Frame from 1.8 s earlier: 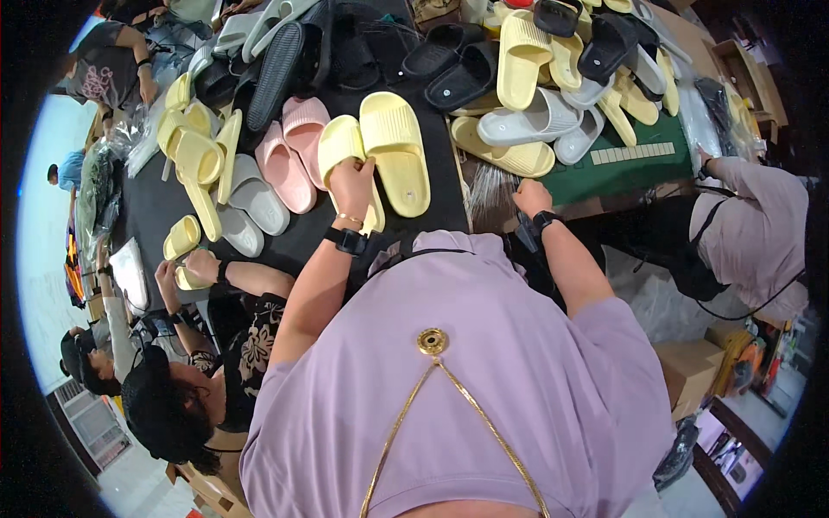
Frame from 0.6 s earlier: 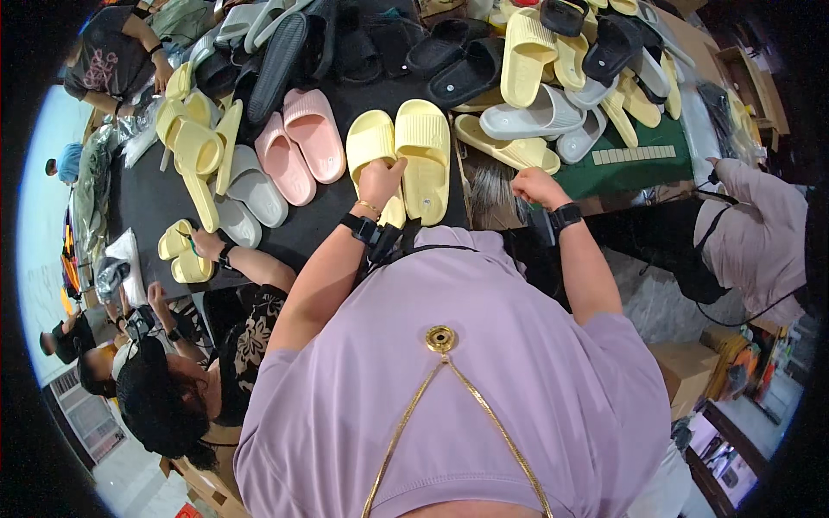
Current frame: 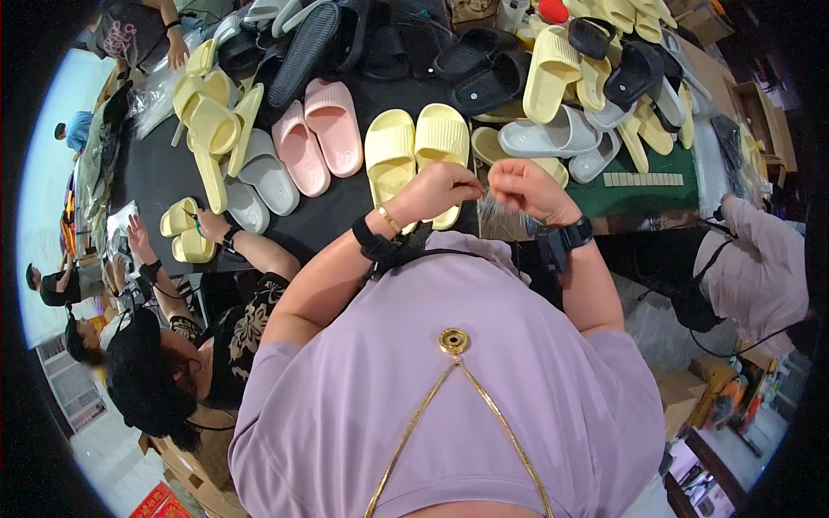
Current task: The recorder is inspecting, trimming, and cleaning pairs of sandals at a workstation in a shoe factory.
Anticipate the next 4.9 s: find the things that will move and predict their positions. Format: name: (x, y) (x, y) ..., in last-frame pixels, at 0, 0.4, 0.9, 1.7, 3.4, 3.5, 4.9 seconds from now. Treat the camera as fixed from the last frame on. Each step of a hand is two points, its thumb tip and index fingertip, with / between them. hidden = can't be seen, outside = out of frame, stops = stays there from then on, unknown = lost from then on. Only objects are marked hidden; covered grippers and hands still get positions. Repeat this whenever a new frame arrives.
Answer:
thin clear plastic tie: (486, 189) (444, 162) (420, 219) (412, 224) (406, 160) (406, 158) (415, 104)
left hand: (477, 194)/(478, 191) (412, 129)/(426, 138) (401, 204)/(396, 220) (396, 235)/(391, 230) (389, 172)/(385, 161) (383, 167)/(379, 157) (404, 115)/(404, 113)
right hand: (495, 177)/(491, 184) (470, 181)/(462, 188) (444, 224)/(448, 225) (432, 225)/(438, 230) (436, 165)/(433, 161) (436, 166)/(433, 161) (427, 103)/(430, 103)

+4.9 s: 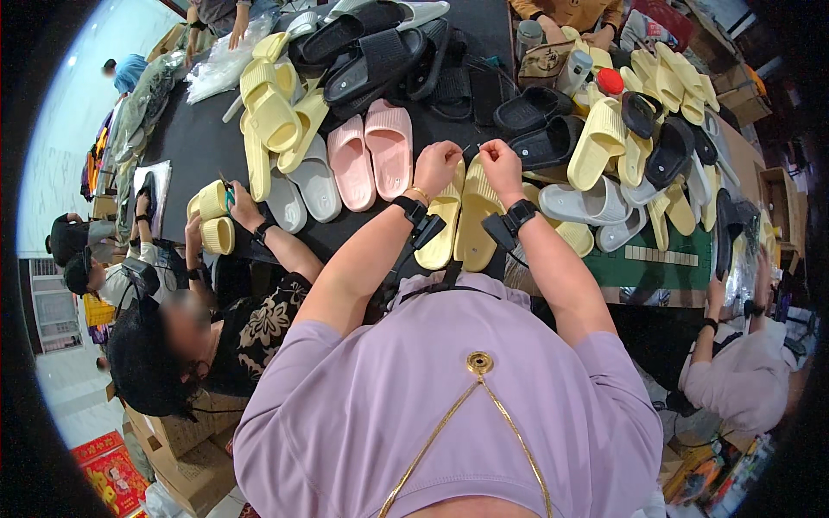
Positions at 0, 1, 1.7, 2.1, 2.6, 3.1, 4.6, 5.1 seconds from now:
yellow slide sandal: (442, 211) (442, 211) (442, 211) (442, 211) (442, 211) (437, 206) (645, 106) (645, 106)
yellow slide sandal: (478, 214) (478, 214) (478, 214) (478, 214) (478, 214) (485, 206) (646, 152) (646, 152)
black slide sandal: hidden hidden hidden (676, 198) (676, 198) (676, 198) (418, 185) (433, 183)
black slide sandal: hidden hidden hidden hidden (533, 125) (533, 125) (499, 152) (477, 207)
thin clear plastic tie: (470, 148) (468, 153) (467, 159) (467, 164) hidden hidden hidden hidden
left hand: (458, 156)/(458, 154) (459, 160)/(458, 156) (462, 162)/(461, 161) (463, 165)/(462, 163) (380, 149)/(374, 148) (370, 143)/(355, 145) (400, 187)/(397, 199) (417, 188)/(422, 190)
right hand: (482, 150)/(484, 150) (477, 154)/(478, 153) (473, 159)/(475, 161) (470, 163)/(472, 163) (474, 194)/(480, 200) (452, 204)/(470, 212) (515, 163)/(529, 144) (495, 199)/(511, 188)

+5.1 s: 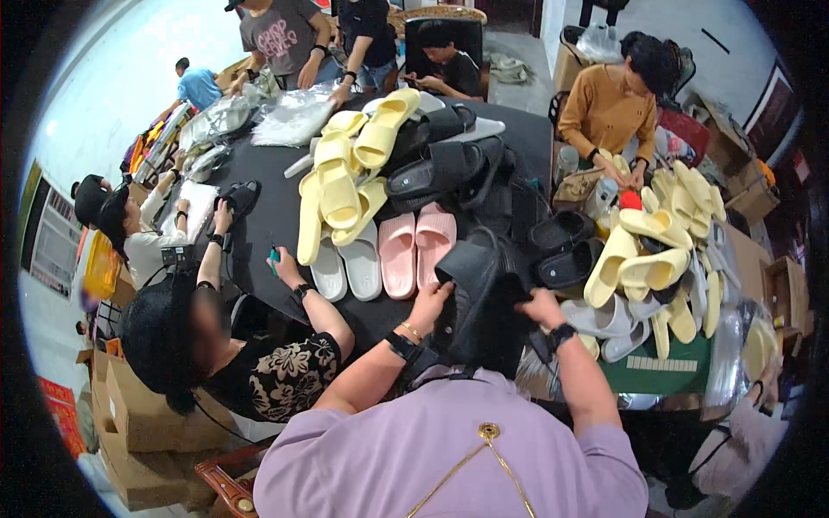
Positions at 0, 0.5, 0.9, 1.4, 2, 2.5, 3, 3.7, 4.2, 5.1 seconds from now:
black slide sandal: (464, 285) (463, 310) (461, 317) (463, 305) stops
black slide sandal: (499, 311) (488, 296) (485, 294) (515, 302) (508, 311) stops
left hand: (448, 287)/(451, 290) (466, 296)/(456, 292) (463, 310)/(450, 294) (443, 303)/(435, 287) (442, 310)/(433, 289) (434, 305)/(430, 294) (438, 313)/(434, 301) (440, 315)/(437, 304) stops
right hand: (513, 307)/(528, 299) (521, 310)/(514, 309) (508, 300)/(512, 293) (527, 322)/(536, 302) (541, 341)/(544, 342) (558, 371)/(563, 372) (555, 366)/(560, 368) (555, 366)/(556, 372) (552, 367)/(551, 377) (549, 366)/(548, 372)

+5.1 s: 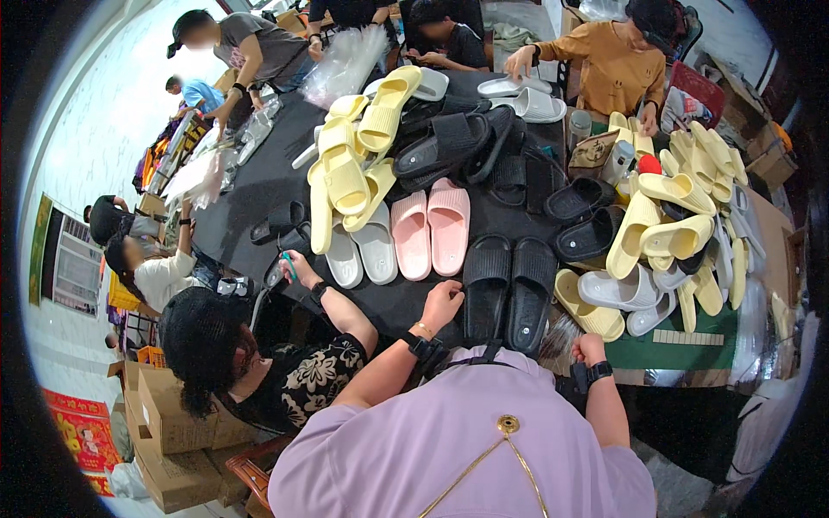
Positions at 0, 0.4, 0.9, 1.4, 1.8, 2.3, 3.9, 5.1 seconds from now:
thin clear plastic tie: hidden hidden (552, 332) (537, 316) (546, 310) hidden (508, 284) (490, 328)
left hand: (461, 294)/(459, 285) (461, 295)/(458, 287) (469, 288)/(469, 278) (529, 325)/(536, 314) (539, 315)/(542, 310) (554, 298)/(555, 295) (483, 249)/(489, 255) (475, 289)/(473, 299)
right hand: (575, 341)/(575, 347) (575, 335)/(575, 341) (558, 335)/(561, 340) (539, 324)/(541, 330) (552, 314)/(550, 317) (576, 314)/(580, 309) (522, 303)/(518, 308) (518, 330)/(520, 332)

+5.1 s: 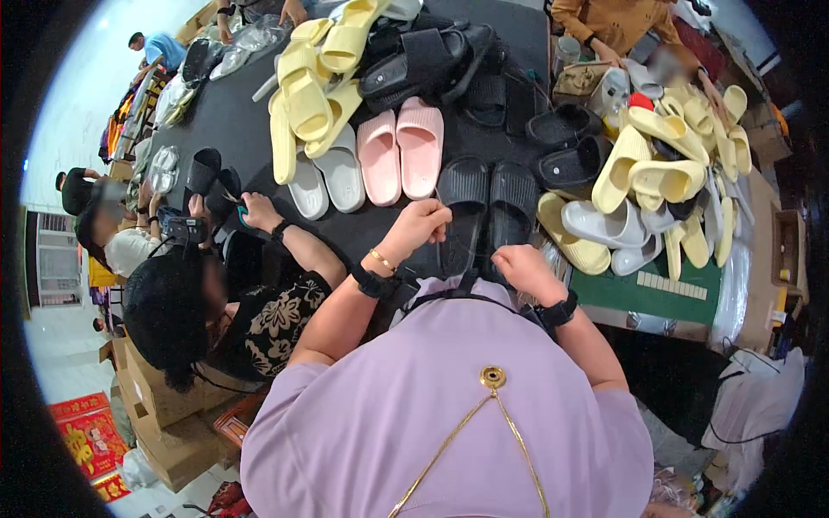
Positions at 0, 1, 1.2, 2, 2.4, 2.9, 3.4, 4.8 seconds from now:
thin clear plastic tie: (466, 256) (453, 197) (459, 200) hidden hidden (497, 169) stops
left hand: (449, 213)/(447, 224) (444, 197)/(443, 201) (433, 173)/(430, 174) (450, 161)/(439, 164) (457, 159)/(452, 162) (492, 171)/(490, 169) stops
right hand: (497, 259)/(499, 262) (506, 225)/(506, 209) (510, 227)/(509, 214) (538, 172)/(540, 176) (521, 161)/(524, 165) (506, 162)/(506, 165) (508, 162)/(508, 166) (500, 169)/(501, 172)

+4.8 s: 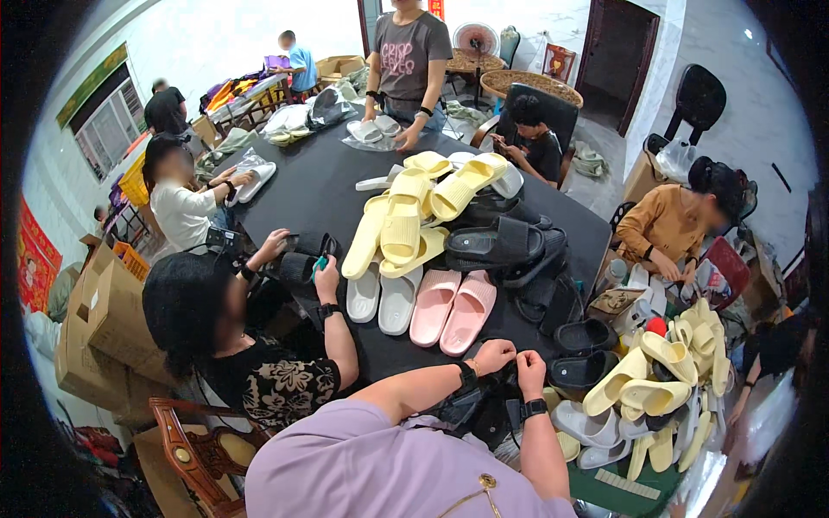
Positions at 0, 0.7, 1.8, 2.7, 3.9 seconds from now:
black slide sandal: (466, 399) (466, 399) (466, 399) (476, 379) (593, 366)
black slide sandal: (500, 409) (500, 409) (500, 409) (510, 396) (598, 376)
left hand: (514, 353)/(512, 352) (513, 354)/(512, 353) (514, 355)/(513, 352) (460, 344)/(461, 329) (448, 355)/(454, 342)
right hand: (520, 355)/(520, 357) (519, 355)/(520, 357) (522, 354)/(519, 357) (498, 388)/(503, 393) (616, 356)/(610, 358)

